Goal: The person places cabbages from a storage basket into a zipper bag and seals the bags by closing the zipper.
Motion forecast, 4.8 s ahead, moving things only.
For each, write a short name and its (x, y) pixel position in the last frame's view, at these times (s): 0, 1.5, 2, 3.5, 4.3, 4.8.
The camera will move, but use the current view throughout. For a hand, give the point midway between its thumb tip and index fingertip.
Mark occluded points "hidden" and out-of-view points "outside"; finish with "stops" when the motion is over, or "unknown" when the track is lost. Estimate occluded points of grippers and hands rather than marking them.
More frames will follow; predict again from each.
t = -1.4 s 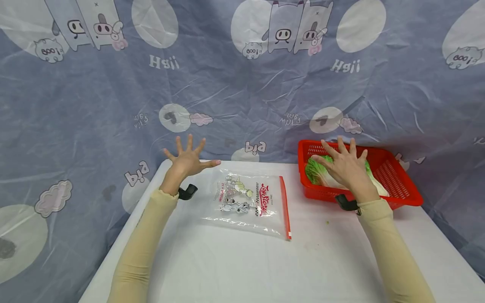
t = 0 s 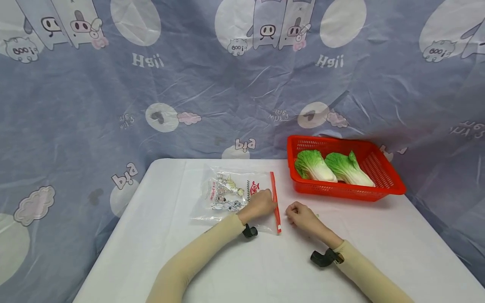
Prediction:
clear zipper bag with red seal: (238, 199) (218, 194) (214, 194) stops
napa cabbage: (314, 167) (314, 167) (314, 167) (320, 148) (294, 152) (260, 178)
left hand: (278, 204) (246, 179) (249, 184) (248, 183) (247, 180) (248, 177)
right hand: (294, 213) (266, 198) (306, 170) (329, 156) (296, 162) (265, 184)

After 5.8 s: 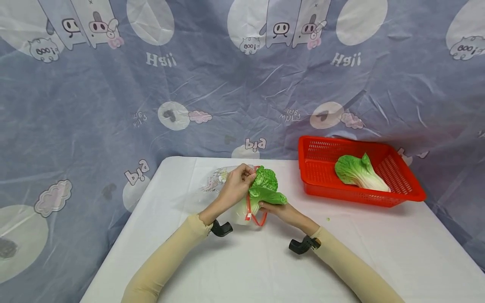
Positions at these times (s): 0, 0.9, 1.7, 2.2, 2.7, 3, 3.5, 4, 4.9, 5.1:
clear zipper bag with red seal: (226, 195) (230, 202) (228, 204) (236, 199) (252, 180) (257, 167) (261, 167) (257, 171) (213, 166) (216, 179)
napa cabbage: (259, 194) (252, 204) (250, 202) (251, 195) (256, 177) (260, 168) (265, 168) (261, 178) (212, 169) (215, 181)
left hand: (261, 176) (271, 186) (263, 194) (253, 225) (235, 181) (236, 153) (240, 145) (241, 146) (200, 150) (216, 176)
right hand: (263, 199) (259, 210) (282, 186) (285, 183) (298, 167) (305, 152) (305, 145) (300, 146) (256, 145) (256, 156)

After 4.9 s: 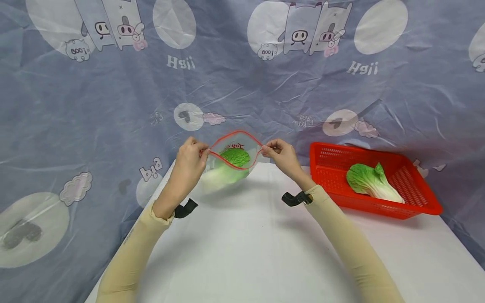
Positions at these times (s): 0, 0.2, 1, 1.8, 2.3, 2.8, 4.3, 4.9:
clear zipper bag with red seal: (227, 167) (230, 180) (236, 193) (239, 197) (239, 197) (238, 195) (234, 195) (238, 202)
napa cabbage: (227, 170) (228, 182) (228, 187) (228, 187) (228, 187) (228, 187) hidden hidden
napa cabbage: (374, 183) (374, 183) (374, 183) hidden hidden (377, 162) (269, 188) (259, 199)
left hand: (216, 150) (231, 176) (265, 181) (267, 190) (266, 190) (264, 185) (262, 177) (269, 182)
right hand: (270, 149) (269, 159) (297, 176) unknown

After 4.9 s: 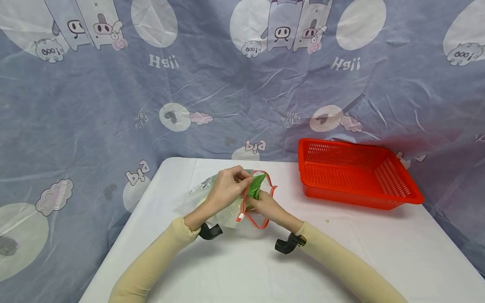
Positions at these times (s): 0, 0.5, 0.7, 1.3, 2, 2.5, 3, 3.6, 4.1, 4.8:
clear zipper bag with red seal: (226, 202) (226, 202) (227, 202) (238, 195) (248, 182) (252, 179) (243, 181) (243, 189) (244, 192) (237, 187)
napa cabbage: hidden hidden hidden hidden hidden (241, 199) (230, 200) (231, 206) (231, 208) (225, 202)
napa cabbage: (247, 198) (243, 196) (243, 196) (244, 190) (253, 179) (255, 177) (250, 177) (252, 186) (252, 189) (247, 185)
left hand: (257, 180) (253, 178) (251, 178) (244, 187) (233, 174) (224, 146) (243, 145) (259, 156) (258, 159) (230, 152)
right hand: (249, 197) (262, 201) (275, 188) (277, 172) (291, 158) (302, 157) (287, 152) (261, 159) (261, 162) (275, 175)

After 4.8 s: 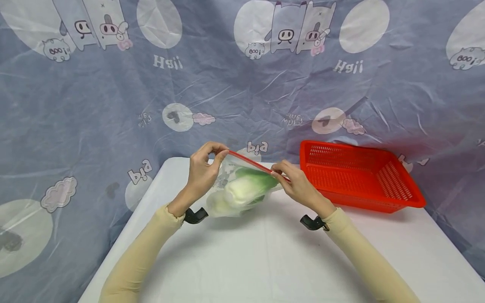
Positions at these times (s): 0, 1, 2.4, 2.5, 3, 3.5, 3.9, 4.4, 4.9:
clear zipper bag with red seal: (239, 188) (229, 191) (243, 210) (243, 210) (247, 213) stops
napa cabbage: (227, 202) (217, 207) (230, 215) stops
napa cabbage: (249, 185) (238, 188) (251, 206) (251, 206) (255, 208) stops
left hand: (233, 152) (219, 159) (283, 240) (286, 239) (239, 174) (201, 164) stops
right hand: (277, 175) (280, 182) (275, 178) (275, 177) (284, 167) (321, 163) unknown

